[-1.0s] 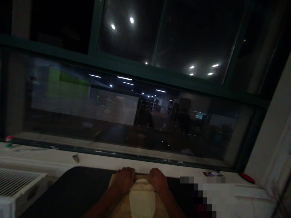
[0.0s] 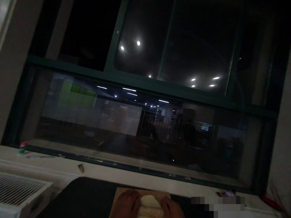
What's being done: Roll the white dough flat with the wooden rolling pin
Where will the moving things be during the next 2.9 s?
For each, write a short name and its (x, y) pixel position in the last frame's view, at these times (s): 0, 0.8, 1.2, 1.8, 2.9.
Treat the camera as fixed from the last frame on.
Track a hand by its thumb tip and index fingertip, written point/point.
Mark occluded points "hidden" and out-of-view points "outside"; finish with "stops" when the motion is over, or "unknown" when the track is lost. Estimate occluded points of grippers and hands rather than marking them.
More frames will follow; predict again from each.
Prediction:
wooden rolling pin: (150, 213) (145, 195) (147, 199) (150, 202) (144, 192)
flat white dough: (150, 208) outside outside outside (149, 215)
left hand: (138, 198)/(142, 200) (134, 194)/(136, 191) (139, 201)/(140, 192) (143, 211)/(143, 198) (134, 182)/(134, 182)

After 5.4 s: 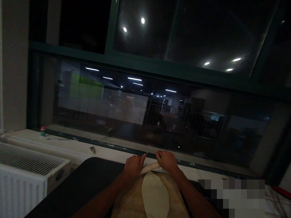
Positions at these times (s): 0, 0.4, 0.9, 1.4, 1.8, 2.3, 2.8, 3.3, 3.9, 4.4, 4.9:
wooden rolling pin: (151, 168) (156, 193) (155, 180) (157, 188) (157, 203) (155, 190) (153, 186) (156, 208) outside (159, 204) (160, 215)
flat white dough: (155, 196) (156, 199) (155, 195) (156, 196) (156, 198) (156, 197) (155, 198) (156, 204) (157, 211) (158, 207) (159, 208)
left hand: (145, 155)/(142, 163) (146, 180)/(148, 171) (146, 166)/(145, 169) (147, 178)/(146, 167) (146, 207)/(148, 188) (146, 183)/(146, 175) (144, 176)/(144, 166) (143, 208)/(147, 191) (144, 216)/(149, 200) (151, 181)/(150, 172) (149, 198)/(150, 184)
right hand: (156, 151)/(158, 156) (168, 185)/(166, 183) (163, 169)/(162, 170) (168, 182)/(166, 175) (171, 213)/(170, 197) (163, 178)/(160, 175) (163, 174)/(163, 166) (172, 211)/(170, 195) outside/(171, 209) (174, 184)/(173, 185) (175, 201)/(172, 192)

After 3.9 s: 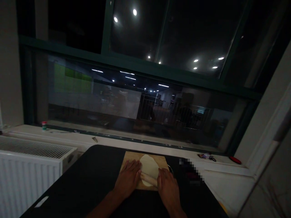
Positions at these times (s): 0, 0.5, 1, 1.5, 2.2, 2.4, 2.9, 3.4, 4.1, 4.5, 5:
wooden rolling pin: (149, 179) (151, 169) (151, 174) (150, 180) (152, 178) (153, 173) (151, 164) (154, 171) (152, 175) (150, 164) (151, 169)
left hand: (141, 172)/(144, 165) (145, 156)/(144, 152) (144, 164)/(144, 157) (142, 180)/(144, 169) (146, 170)/(146, 162) (147, 162)/(146, 156) (146, 152)/(147, 150) (147, 162)/(145, 155) (142, 173)/(145, 163) (144, 153)/(144, 153) (143, 162)/(144, 156)
right hand: (161, 175)/(159, 170) (161, 156)/(161, 158) (161, 165)/(160, 162) (161, 177)/(160, 172) (162, 175)/(161, 168) (162, 163)/(160, 162) (157, 146)/(158, 151) (161, 161)/(159, 158) (162, 171)/(161, 165) (157, 152)/(157, 156) (160, 160)/(158, 156)

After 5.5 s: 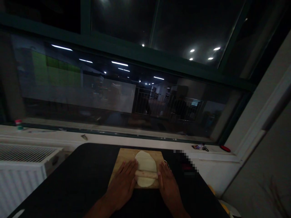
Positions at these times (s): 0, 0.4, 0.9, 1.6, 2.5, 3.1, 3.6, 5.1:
wooden rolling pin: (146, 174) (146, 172) (144, 158) (145, 162) (144, 178) (148, 162) (148, 164) (148, 157)
flat white dough: (145, 169) (145, 169) (145, 169) (145, 170) (145, 169) (146, 163) (147, 162) (146, 159)
left hand: (137, 179)/(140, 164) (136, 177)/(140, 163) (138, 146)/(138, 149) (136, 153)/(138, 149) (136, 170)/(140, 161) (140, 154)/(140, 147) (140, 158)/(141, 150) (141, 147)/(140, 142)
right hand: (159, 175)/(159, 165) (159, 172)/(157, 163) (151, 143)/(152, 149) (154, 153)/(152, 151) (154, 179)/(155, 171) (158, 152)/(157, 153) (159, 158)/(157, 155) (154, 145)/(153, 146)

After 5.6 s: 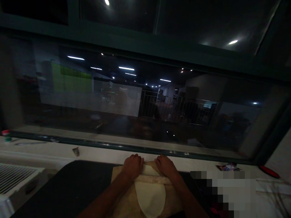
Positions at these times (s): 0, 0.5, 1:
wooden rolling pin: (152, 179) (155, 201) outside
flat white dough: (151, 191) (151, 212) outside
wooden cutting board: (143, 193) (144, 211) outside
left hand: (143, 158)/(141, 162) (143, 171)/(144, 167) (133, 217)/(140, 194)
right hand: (157, 158)/(157, 162) (166, 176)/(163, 172) outside/(167, 210)

